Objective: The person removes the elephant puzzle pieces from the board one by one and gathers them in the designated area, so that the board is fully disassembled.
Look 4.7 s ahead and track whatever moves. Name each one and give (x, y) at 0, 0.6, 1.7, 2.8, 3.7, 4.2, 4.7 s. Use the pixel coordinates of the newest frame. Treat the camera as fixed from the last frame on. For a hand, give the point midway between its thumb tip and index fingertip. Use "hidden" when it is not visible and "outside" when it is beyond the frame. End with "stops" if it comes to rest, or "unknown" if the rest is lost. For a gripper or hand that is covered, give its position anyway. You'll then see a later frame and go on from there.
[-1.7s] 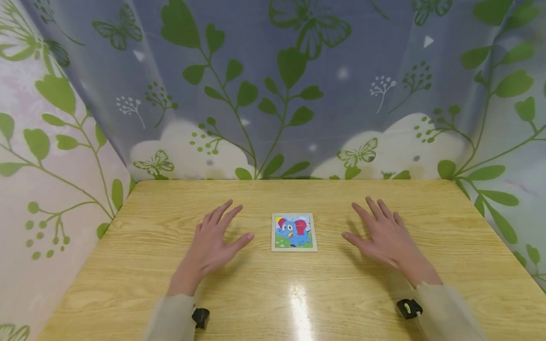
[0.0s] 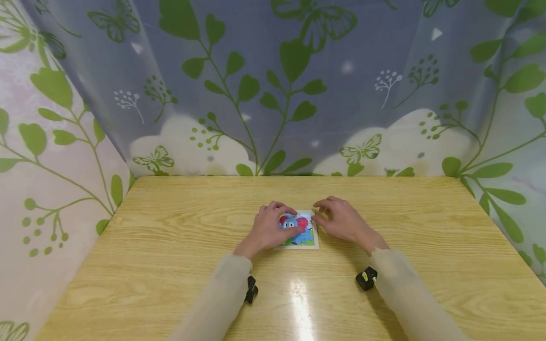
white and red corner puzzle piece: (305, 218) (305, 217) (305, 216) (310, 212) (336, 208) (350, 208) (352, 207)
right hand: (311, 211) (309, 212) (307, 213) (314, 208) (337, 204) (350, 204) (352, 203)

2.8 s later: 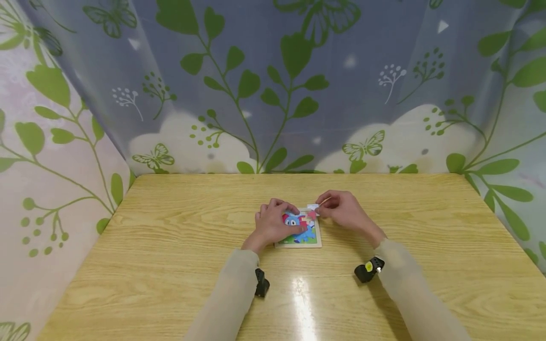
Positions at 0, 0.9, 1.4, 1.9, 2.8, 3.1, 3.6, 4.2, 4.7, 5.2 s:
white and red corner puzzle piece: (312, 210) (339, 206) (353, 206) (355, 205) (357, 206) (357, 205) hidden hidden (358, 205) (358, 205)
right hand: (315, 206) (339, 202) (353, 202) (355, 201) (358, 200) (356, 201) (344, 209) (328, 215) (315, 219) (311, 223)

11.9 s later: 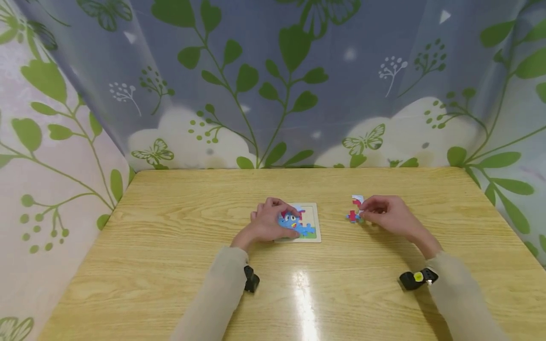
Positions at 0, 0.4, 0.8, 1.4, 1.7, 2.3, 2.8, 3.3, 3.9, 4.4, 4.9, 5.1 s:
red and blue edge puzzle piece: (354, 216) (364, 214) (375, 210) (379, 202) (379, 201) (379, 202) hidden hidden (379, 202) stops
right hand: (356, 211) (367, 210) (376, 205) (380, 197) (379, 196) (378, 197) (367, 206) (350, 215) (333, 221) (321, 224) (312, 226) (310, 226)

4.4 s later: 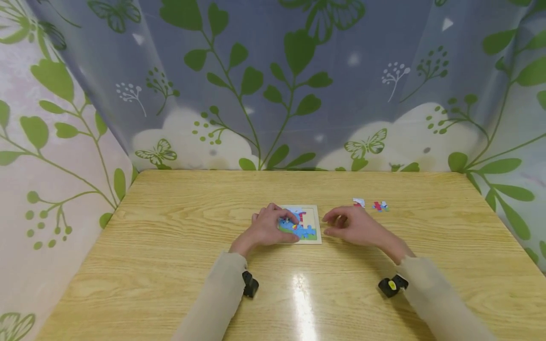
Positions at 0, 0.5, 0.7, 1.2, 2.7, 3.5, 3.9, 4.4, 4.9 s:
right hand: (322, 226) (313, 228) (311, 228) (310, 229) (310, 229) (310, 229) (310, 229) (312, 226) (315, 223)

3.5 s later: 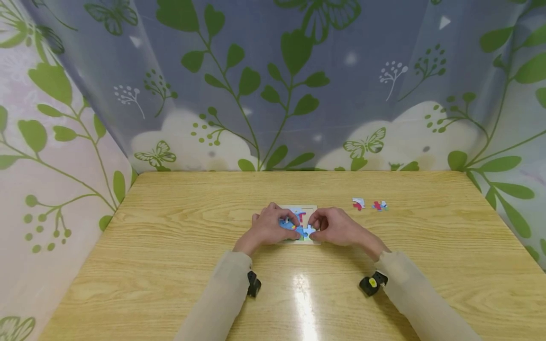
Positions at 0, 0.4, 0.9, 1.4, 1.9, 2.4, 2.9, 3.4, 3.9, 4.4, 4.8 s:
blue and green corner puzzle piece: (309, 232) (309, 233) (309, 233) (312, 232) (328, 227) (351, 222) (371, 219) (387, 215) (397, 212) (401, 207) (401, 205)
right hand: (309, 229) (309, 229) (312, 226) (314, 224) (328, 220) (350, 214) (369, 211) (384, 207) (393, 205) (397, 199) (396, 196)

